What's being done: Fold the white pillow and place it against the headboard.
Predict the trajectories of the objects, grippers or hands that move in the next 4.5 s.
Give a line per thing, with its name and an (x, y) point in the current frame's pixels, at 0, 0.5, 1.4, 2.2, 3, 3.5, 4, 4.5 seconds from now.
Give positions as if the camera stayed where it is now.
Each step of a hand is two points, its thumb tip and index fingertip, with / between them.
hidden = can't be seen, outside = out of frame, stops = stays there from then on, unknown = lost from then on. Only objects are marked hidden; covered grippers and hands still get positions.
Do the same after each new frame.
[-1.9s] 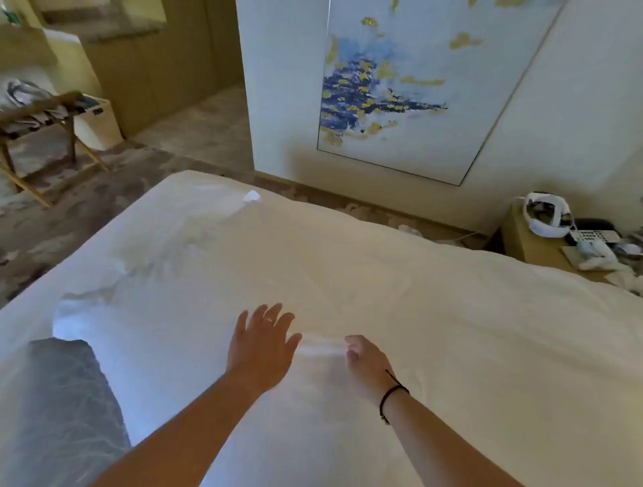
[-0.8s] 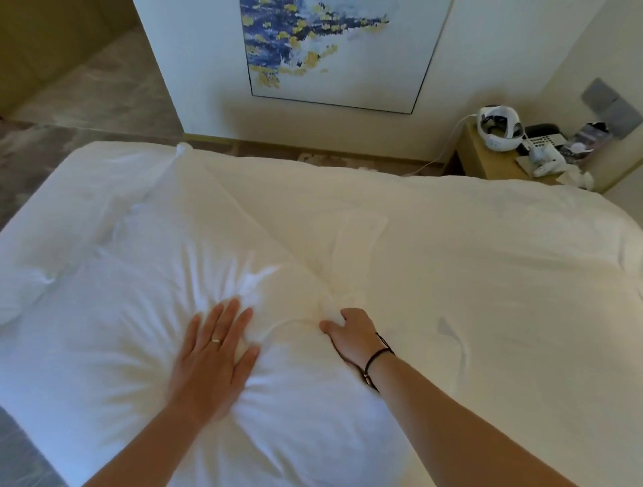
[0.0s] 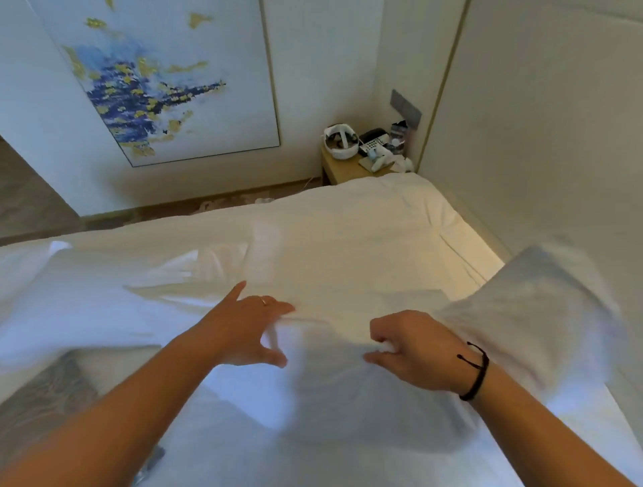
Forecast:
large white pillow: (367, 362) (389, 360) (450, 324) (566, 268) (596, 260) (582, 278) (582, 278) hidden
left hand: (291, 363)/(297, 303) (347, 350)/(334, 339) (411, 244)/(413, 243) (553, 282)/(529, 255) (632, 307)/(600, 266) (433, 321)/(416, 296) (149, 421)/(159, 421) (80, 425)/(55, 413)
right hand: (362, 354)/(388, 348) (424, 372)/(419, 329) (511, 293)/(513, 308) (601, 272)/(618, 263) outside (485, 320)/(486, 295) (245, 398)/(245, 376) (170, 385)/(164, 357)

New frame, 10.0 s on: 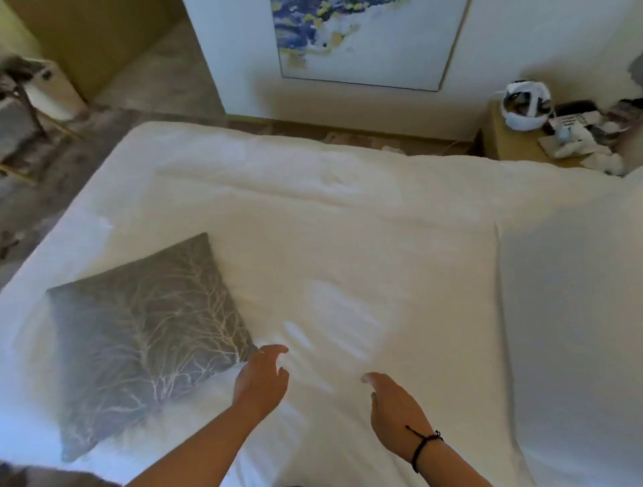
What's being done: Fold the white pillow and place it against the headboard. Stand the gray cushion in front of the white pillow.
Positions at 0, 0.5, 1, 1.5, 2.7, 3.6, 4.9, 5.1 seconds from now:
gray cushion with branch pattern: (146, 336) (146, 336) (145, 332) (144, 332) (472, 355) (558, 306) (568, 278) (568, 278)
left hand: (283, 368)/(288, 347) (178, 375)/(172, 351) (176, 365)/(166, 353) (160, 362)/(150, 353) (525, 331)/(535, 333) outside outside outside
right hand: (377, 393)/(360, 375) (245, 350)/(248, 337) (214, 332)/(230, 334) (200, 337)/(209, 339) (598, 443)/(608, 390) outside outside outside

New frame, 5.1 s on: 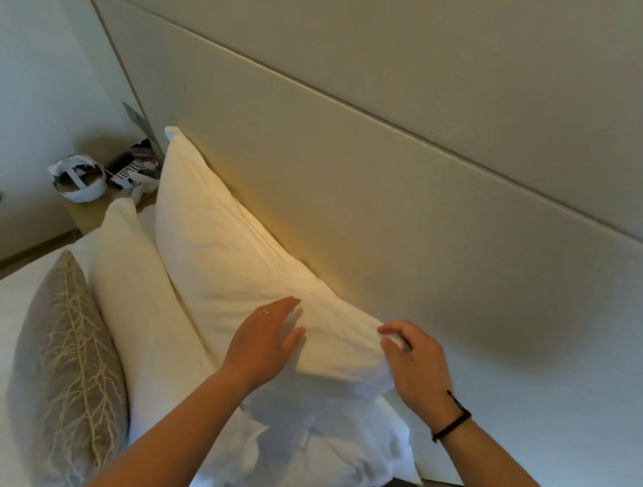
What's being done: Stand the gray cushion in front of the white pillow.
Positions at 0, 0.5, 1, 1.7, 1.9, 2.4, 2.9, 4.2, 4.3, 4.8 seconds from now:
large white pillow: (256, 286) (261, 297) (249, 294) (252, 285) (247, 282) (247, 273) (230, 262) (206, 237) (207, 237) (221, 251)
left hand: (304, 326)/(296, 298) (266, 304)/(273, 290) (235, 266)/(256, 236) (224, 210)/(215, 209) (234, 221)/(229, 215) (230, 183)/(232, 186) (219, 182)/(218, 175) (168, 126)/(168, 115) (179, 140)/(188, 136) (234, 206)/(232, 206)
right hand: (386, 337)/(378, 334) (388, 355)/(383, 357) (263, 299)/(290, 292) (278, 250)/(283, 254) (266, 251)/(279, 251) (300, 256)/(291, 244) (241, 216)/(238, 214) (229, 193)/(215, 189) (233, 198)/(218, 196) (263, 218)/(255, 222)

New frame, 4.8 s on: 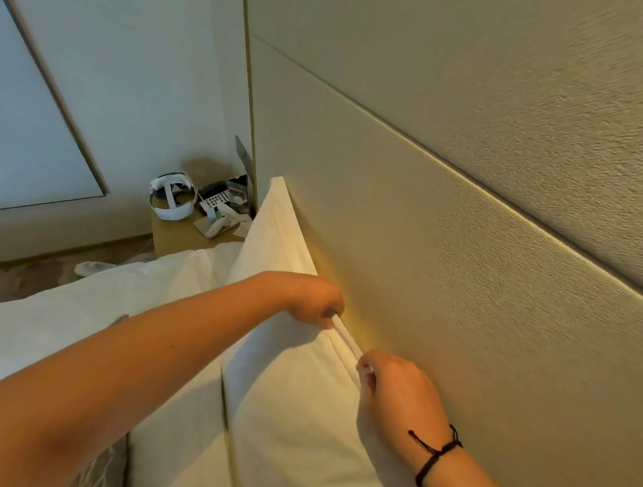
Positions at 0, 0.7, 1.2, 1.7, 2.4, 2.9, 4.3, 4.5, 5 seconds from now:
large white pillow: (296, 377) (324, 452) outside outside outside stops
smaller white pillow: (179, 412) (179, 412) (179, 412) (179, 412) outside outside outside outside outside
left hand: (333, 322)/(328, 318) (365, 384)/(375, 362) (355, 436)/(362, 426) (361, 389)/(364, 384) (186, 434)/(194, 423) (168, 442)/(171, 437) (213, 379)/(214, 382) (226, 398)/(225, 407) (218, 374)/(214, 373)
right hand: (377, 370)/(362, 371) outside outside outside outside outside outside outside outside/(203, 473)

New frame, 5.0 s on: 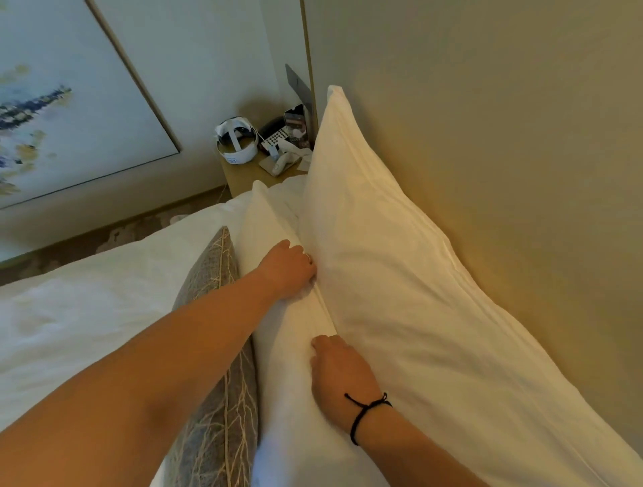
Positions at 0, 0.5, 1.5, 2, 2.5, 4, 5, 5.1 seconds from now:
smaller white pillow: (291, 362) (282, 319) (317, 378) (331, 384) (347, 344) (347, 344) (362, 367) (357, 368)
gray cushion with branch pattern: (216, 392) (216, 392) (216, 392) (216, 392) (193, 397) (233, 381) (230, 404) (235, 421)
left hand: (311, 271)/(306, 273) (282, 204)/(286, 199) (288, 309)/(284, 320) (301, 300)/(294, 316) (164, 390)/(156, 376) (283, 427)/(228, 382) outside/(276, 413) outside/(297, 445)
right hand: (319, 352)/(314, 344) (280, 322)/(292, 292) (311, 479)/(351, 471) (364, 486)/outside (161, 471)/(195, 379) (338, 477)/(336, 420) outside outside

